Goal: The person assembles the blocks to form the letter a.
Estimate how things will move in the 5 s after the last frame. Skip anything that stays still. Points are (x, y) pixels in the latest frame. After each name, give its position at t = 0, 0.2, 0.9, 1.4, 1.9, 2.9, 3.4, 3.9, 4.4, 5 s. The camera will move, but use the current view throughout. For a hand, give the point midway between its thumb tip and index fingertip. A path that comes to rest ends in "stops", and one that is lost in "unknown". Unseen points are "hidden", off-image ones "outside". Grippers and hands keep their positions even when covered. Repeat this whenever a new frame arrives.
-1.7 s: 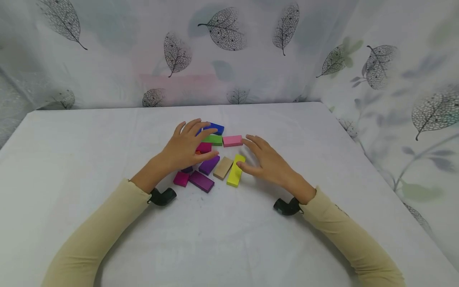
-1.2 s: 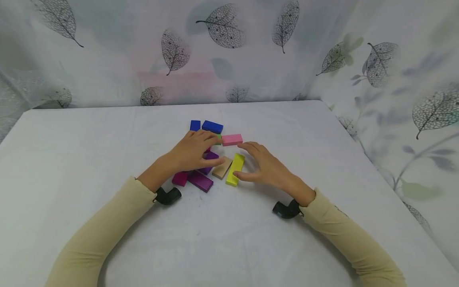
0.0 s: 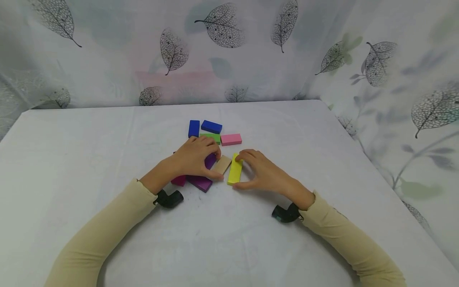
yellow block: (235, 169) (236, 170) (242, 172) (243, 173) (247, 174) stops
tan wooden block: (222, 166) (223, 165) (225, 161) (226, 159) (227, 157) (230, 155) stops
left hand: (221, 169) (221, 168) (222, 165) (224, 159) (224, 158) (226, 155) (226, 155) (229, 155) (230, 144) (232, 141)
right hand: (237, 174) (238, 174) (243, 177) (244, 177) (247, 179) (248, 181) unknown

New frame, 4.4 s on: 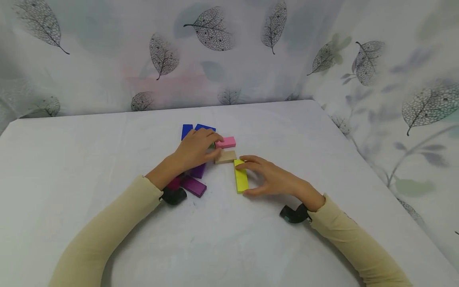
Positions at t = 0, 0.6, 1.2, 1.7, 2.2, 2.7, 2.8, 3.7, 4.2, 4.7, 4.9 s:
light pink block: (226, 143) (226, 143) (219, 142) (216, 143) (218, 141) (223, 159) (221, 161) (202, 171) (203, 165) (202, 162) (202, 162)
left hand: (223, 147) (225, 144) (217, 144) (215, 144) (216, 143) (220, 162) (218, 164) (200, 173) (202, 169) (201, 165) (201, 165)

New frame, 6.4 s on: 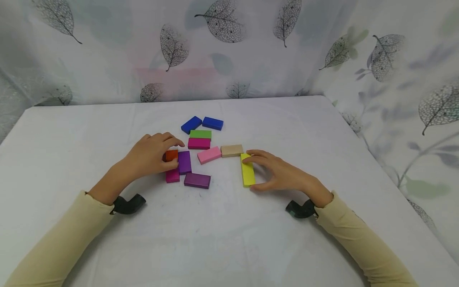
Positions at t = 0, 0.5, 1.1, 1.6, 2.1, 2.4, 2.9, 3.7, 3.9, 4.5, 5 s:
small orange block: (171, 155) (172, 156) (184, 152) (207, 161) (229, 181) (237, 192) (240, 196) (250, 192) stops
left hand: (181, 154) (177, 157) (188, 154) (211, 163) (234, 183) (242, 195) (242, 200) (252, 195) (253, 194) (243, 189) (220, 185)

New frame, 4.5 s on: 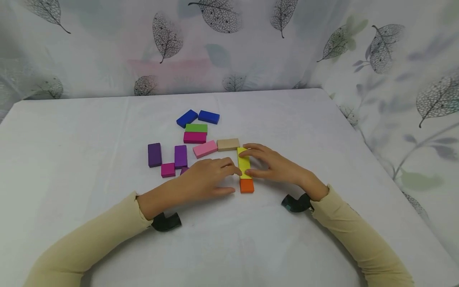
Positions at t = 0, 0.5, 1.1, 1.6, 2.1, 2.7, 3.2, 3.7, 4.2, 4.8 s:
plum purple block: (185, 170) (185, 170) (193, 176) (201, 182) (212, 185) (223, 186) (228, 186) stops
left hand: (239, 184) (216, 180) (198, 177) (208, 185) (219, 188) (229, 189) (233, 189) (234, 189) (215, 180) (189, 157)

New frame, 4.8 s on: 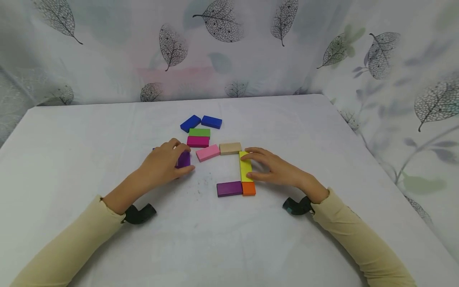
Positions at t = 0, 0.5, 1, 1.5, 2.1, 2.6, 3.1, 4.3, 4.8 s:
bright violet block: (184, 159) (182, 164) (184, 174) (190, 182) (198, 187) (200, 189) stops
left hand: (192, 160) (191, 164) (194, 176) (198, 186) (202, 194) (204, 195) (205, 195) (169, 165) (162, 163)

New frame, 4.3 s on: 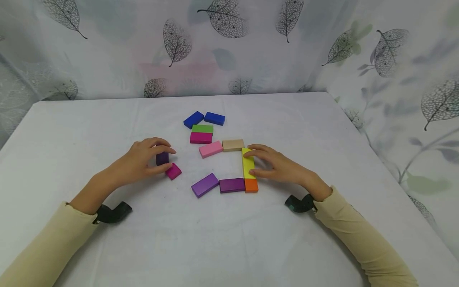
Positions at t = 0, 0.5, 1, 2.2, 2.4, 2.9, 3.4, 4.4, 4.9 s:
dark purple block: (162, 156) (162, 154) (160, 154) (179, 171) (179, 178) (179, 196) (183, 208) stops
left hand: (172, 161) (166, 159) (163, 158) (181, 177) (182, 184) (180, 203) (184, 215) (185, 204) (176, 176)

